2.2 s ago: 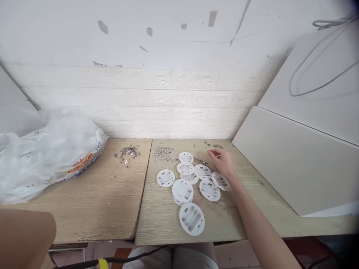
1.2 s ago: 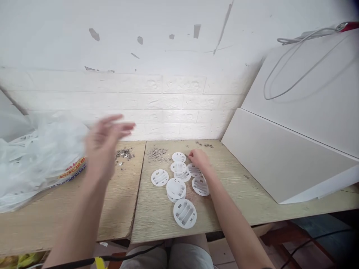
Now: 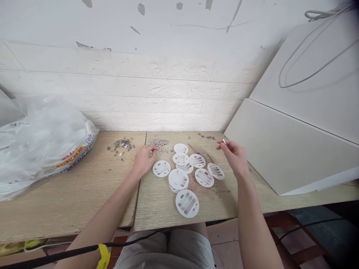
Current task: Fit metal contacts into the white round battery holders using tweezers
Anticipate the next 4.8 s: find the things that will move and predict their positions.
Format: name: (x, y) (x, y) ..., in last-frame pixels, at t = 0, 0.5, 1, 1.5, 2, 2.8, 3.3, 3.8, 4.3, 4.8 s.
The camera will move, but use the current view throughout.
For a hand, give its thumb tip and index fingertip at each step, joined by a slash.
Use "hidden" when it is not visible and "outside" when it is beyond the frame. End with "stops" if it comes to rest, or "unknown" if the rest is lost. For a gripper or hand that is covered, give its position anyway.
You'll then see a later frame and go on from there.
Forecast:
white round battery holder: (181, 149) (181, 149) (181, 149) (181, 149) (180, 149) (173, 144) (154, 147) (159, 152) stops
metal tweezers: (224, 142) (226, 171) hidden hidden hidden hidden hidden hidden (176, 149) (179, 148)
left hand: (155, 151)/(159, 151) (156, 150)/(160, 150) (153, 155)/(157, 160) (161, 160)/(163, 161) (160, 157)/(163, 158) (164, 150)/(163, 144) (155, 145)/(156, 142) (160, 150)/(161, 143) (162, 150)/(162, 146) (163, 152)/(160, 146)
right hand: (221, 143)/(217, 144) (217, 169)/(223, 178) (224, 168)/(227, 166) (186, 149)/(183, 151) (182, 147)/(182, 146) (178, 146)/(176, 143) (173, 149)/(170, 150) (169, 151)/(169, 155) (172, 149)/(171, 150) (173, 145)/(169, 145)

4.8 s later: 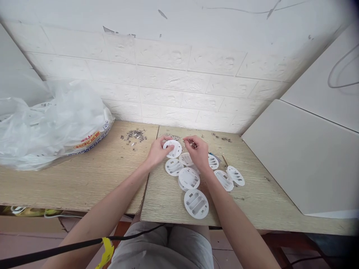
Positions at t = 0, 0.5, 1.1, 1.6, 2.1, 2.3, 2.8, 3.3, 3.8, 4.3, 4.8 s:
left hand: (175, 147)/(173, 141) (177, 148)/(175, 145) (182, 151)/(181, 141) (182, 148)/(182, 145) (180, 144)/(177, 143) (179, 143)/(178, 143) (178, 141)/(180, 143) (178, 141)/(180, 143) (180, 144)/(181, 144) (178, 141)/(180, 144) (175, 145)/(175, 137)
right hand: (187, 141)/(183, 140) (180, 145)/(177, 145) (184, 141)/(183, 140) (183, 142)/(183, 140) (181, 144)/(181, 143) (181, 144)/(180, 144) (181, 143)/(181, 142) (181, 142)/(184, 144) (181, 143)/(181, 143) stops

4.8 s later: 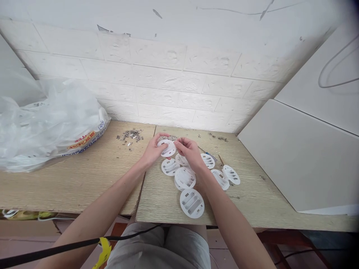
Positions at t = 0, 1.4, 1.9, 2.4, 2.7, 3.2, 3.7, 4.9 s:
white round battery holder: (167, 148) (168, 150) (171, 143) (174, 142) (175, 145) (176, 145) (175, 146) (166, 149)
left hand: (170, 145)/(170, 137) (174, 143)/(172, 144) (175, 146)/(173, 134) (179, 151)/(177, 133) (180, 155)/(180, 134) (180, 156)/(178, 139) (181, 156)/(179, 140) (174, 147)/(171, 146)

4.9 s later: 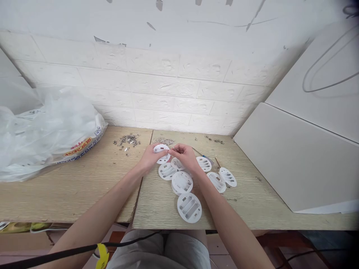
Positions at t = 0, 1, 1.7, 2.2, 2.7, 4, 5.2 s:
thin blue-handled screwdriver: (199, 153) (193, 143) (171, 151) stops
right hand: (169, 151)/(171, 154) (194, 144)/(193, 147) (173, 152)/(170, 156) (174, 152)/(177, 160) (174, 152)/(178, 160) (173, 153)/(169, 155) (172, 153)/(169, 153)

